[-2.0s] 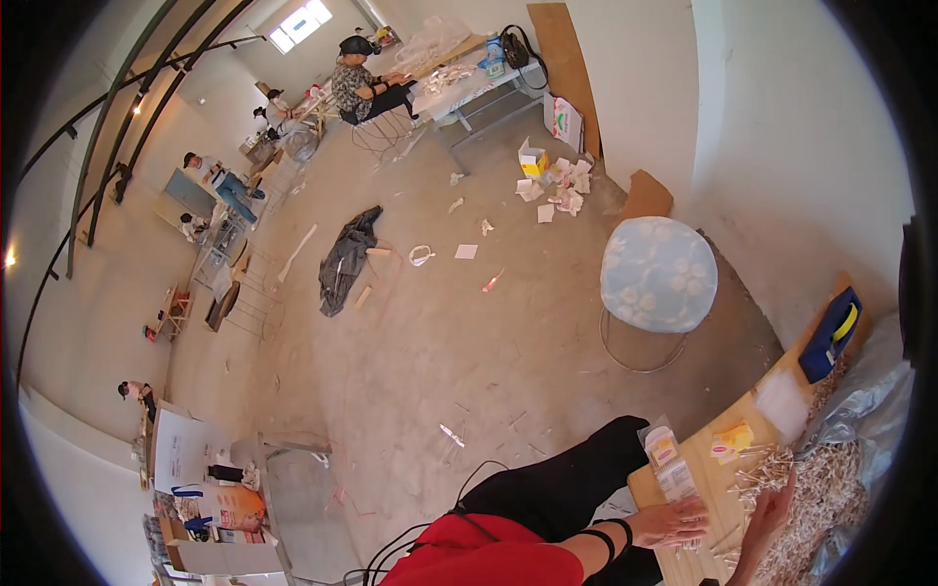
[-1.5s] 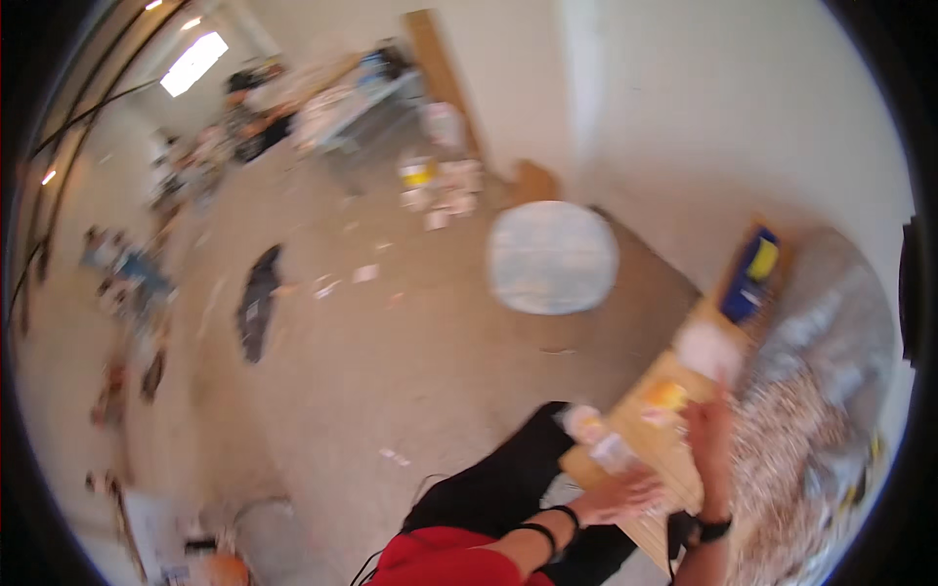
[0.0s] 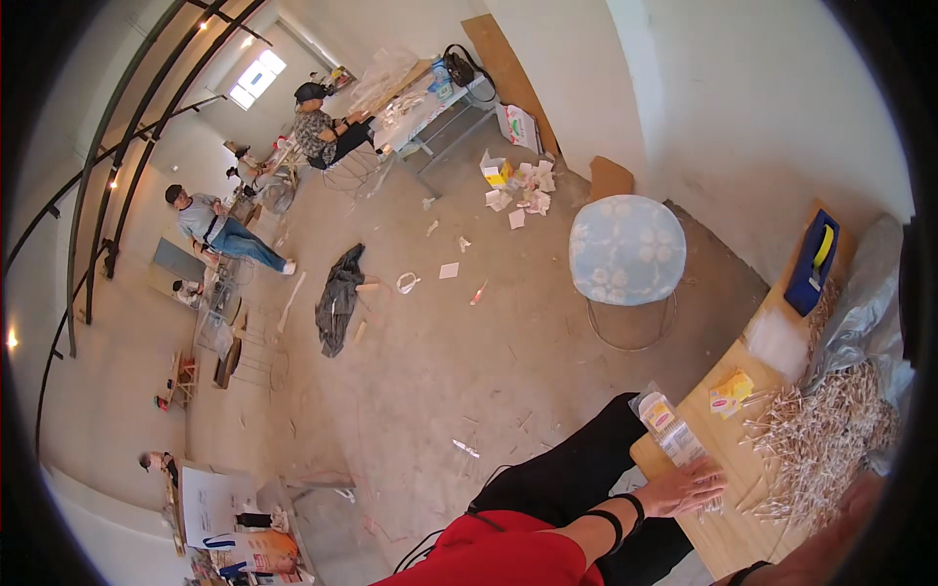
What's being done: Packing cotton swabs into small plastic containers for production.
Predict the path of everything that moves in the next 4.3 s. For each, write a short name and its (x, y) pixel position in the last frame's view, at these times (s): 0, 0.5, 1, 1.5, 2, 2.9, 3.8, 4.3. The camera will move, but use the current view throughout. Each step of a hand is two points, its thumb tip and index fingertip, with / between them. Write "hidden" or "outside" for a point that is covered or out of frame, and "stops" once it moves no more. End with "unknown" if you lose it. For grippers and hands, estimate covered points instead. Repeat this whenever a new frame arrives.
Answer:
left hand: (700, 506)/(721, 490) (698, 511)/(723, 491) (689, 499)/(714, 479) (674, 500)/(700, 487) (683, 499)/(710, 483) stops

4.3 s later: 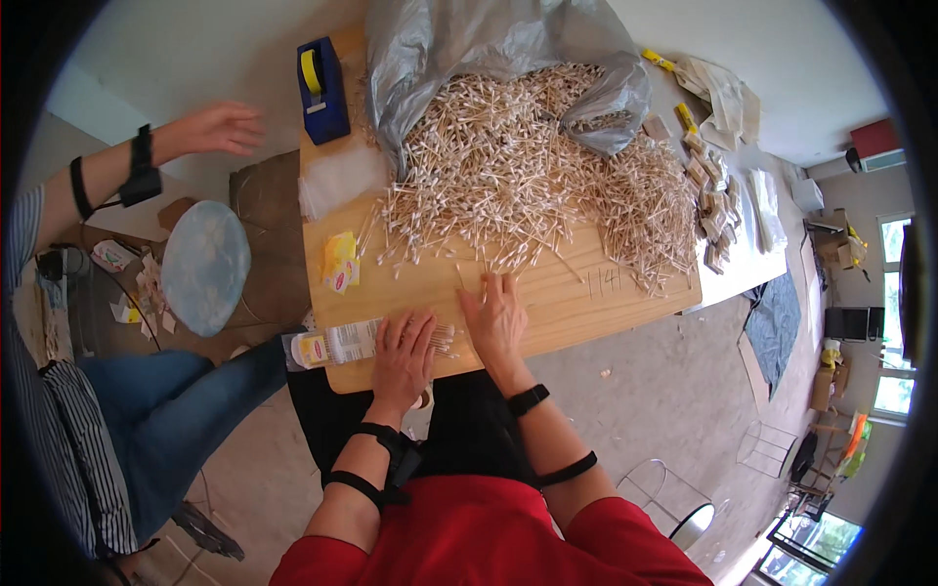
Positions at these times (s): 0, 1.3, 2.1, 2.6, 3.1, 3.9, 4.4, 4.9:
left hand: (431, 350)/(431, 319) (430, 352)/(436, 321) (429, 353)/(430, 332) (435, 355)/(429, 317) (437, 362)/(430, 308) (420, 343)/(427, 309) (419, 352)/(419, 323) (422, 348)/(421, 293)
right hand: (472, 291)/(485, 282) (460, 281)/(461, 277) (411, 274)/(416, 276) (465, 319)/(465, 308) (447, 362)/(451, 326) (455, 353)/(456, 335) (446, 337)/(449, 333) (455, 313)/(458, 313)

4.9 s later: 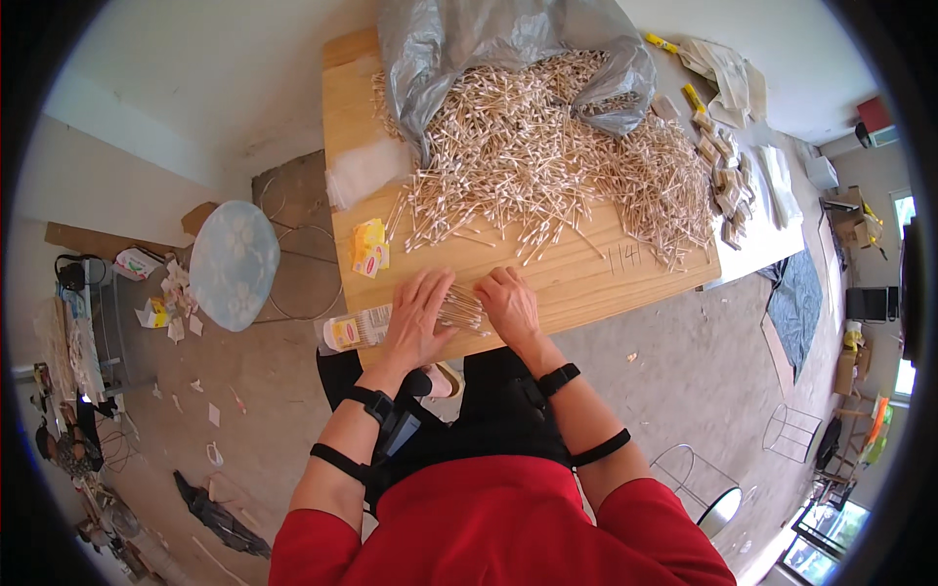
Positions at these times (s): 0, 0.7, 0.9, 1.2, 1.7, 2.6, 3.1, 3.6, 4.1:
small bunch of wooden cotton swabs: (459, 308) (463, 301) (459, 301) (465, 299) (465, 299) (456, 303) (412, 316) stops
left hand: (450, 327)/(448, 272) (464, 324)/(442, 274) (448, 292)/(427, 261) (467, 312)/(436, 263) (448, 300)/(428, 261) (441, 289)/(433, 263) (379, 308)/(373, 285) (418, 383)/(397, 345) (420, 369)/(408, 333)
right hand: (482, 292)/(485, 292) (491, 295)/(487, 271) (489, 289)/(484, 264) (509, 293)/(507, 269) (501, 299)/(498, 277) (476, 288)/(469, 269) (448, 305)/(442, 278) (426, 326)/(418, 290) (425, 327)/(419, 289)

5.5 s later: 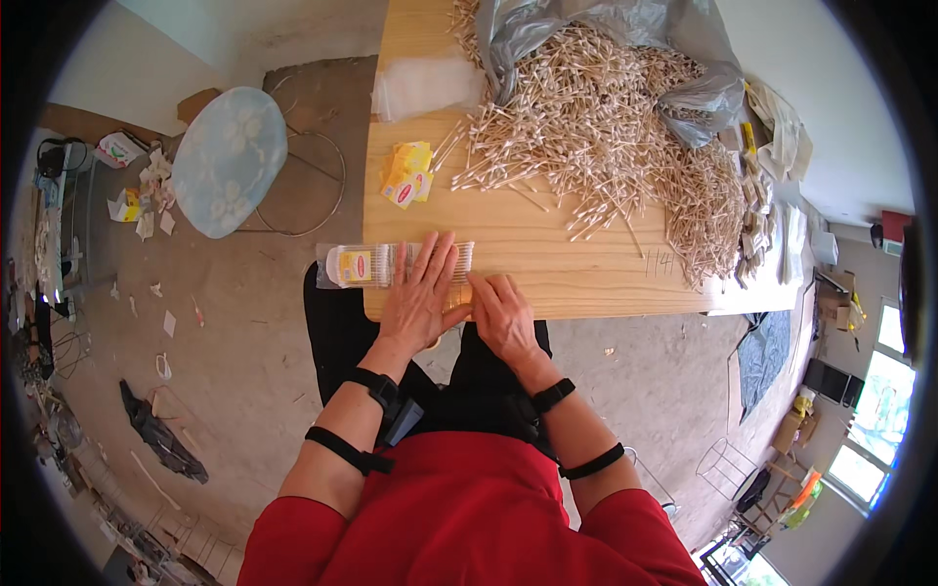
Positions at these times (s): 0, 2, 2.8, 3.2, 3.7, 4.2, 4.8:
small bunch of wooden cotton swabs: (457, 262) (456, 263) (425, 265) (426, 262) (430, 260) (434, 258) (406, 260)
left hand: (469, 310)/(452, 245) (461, 304)/(448, 247) (403, 265)/(375, 224) (413, 329)/(385, 274) (435, 317)/(427, 244) (405, 315)/(369, 245) (401, 312)/(372, 246)
right hand: (479, 300)/(473, 276) (487, 257)/(489, 227) (449, 279)/(451, 238) (439, 284)/(434, 243) (438, 276)/(440, 237) (441, 277)/(441, 236) (418, 279)/(418, 238)

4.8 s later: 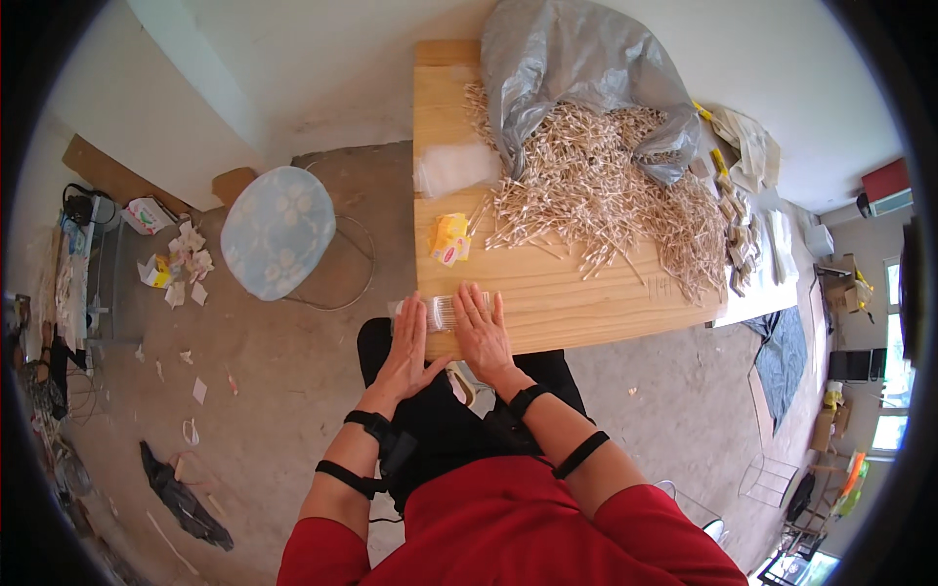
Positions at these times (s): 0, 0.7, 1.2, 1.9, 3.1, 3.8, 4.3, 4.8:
small bunch of wooden cotton swabs: (451, 312) (469, 309) (451, 315) (420, 321) hidden hidden hidden hidden
small bunch of wooden cotton swabs: hidden hidden hidden hidden hidden (526, 301) (520, 332) (523, 330)
left hand: (449, 359)/(421, 301) (429, 334)/(401, 292) (385, 309)/(397, 314) (392, 309)/(394, 320) (539, 318)/(545, 293) (511, 312)/(513, 301) (512, 341)/(512, 335) (516, 335)/(516, 327)
right hand: (461, 329)/(459, 294) (493, 308)/(498, 281) (474, 302)/(464, 284) (441, 306)/(431, 289) (598, 268)/(602, 253) (543, 294)/(547, 288) (557, 296)/(557, 289) (545, 279)/(547, 269)

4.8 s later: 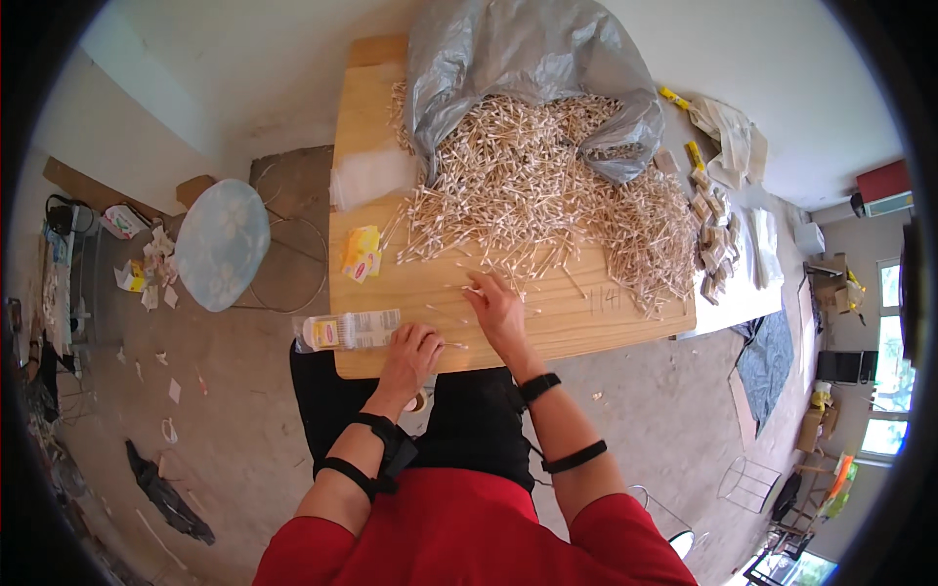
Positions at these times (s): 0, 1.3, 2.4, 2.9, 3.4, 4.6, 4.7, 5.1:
right hand: (470, 291)/(471, 280) (457, 330)/(459, 324) (497, 287)/(499, 285) (461, 282)/(470, 284) (482, 311)/(485, 306) stops

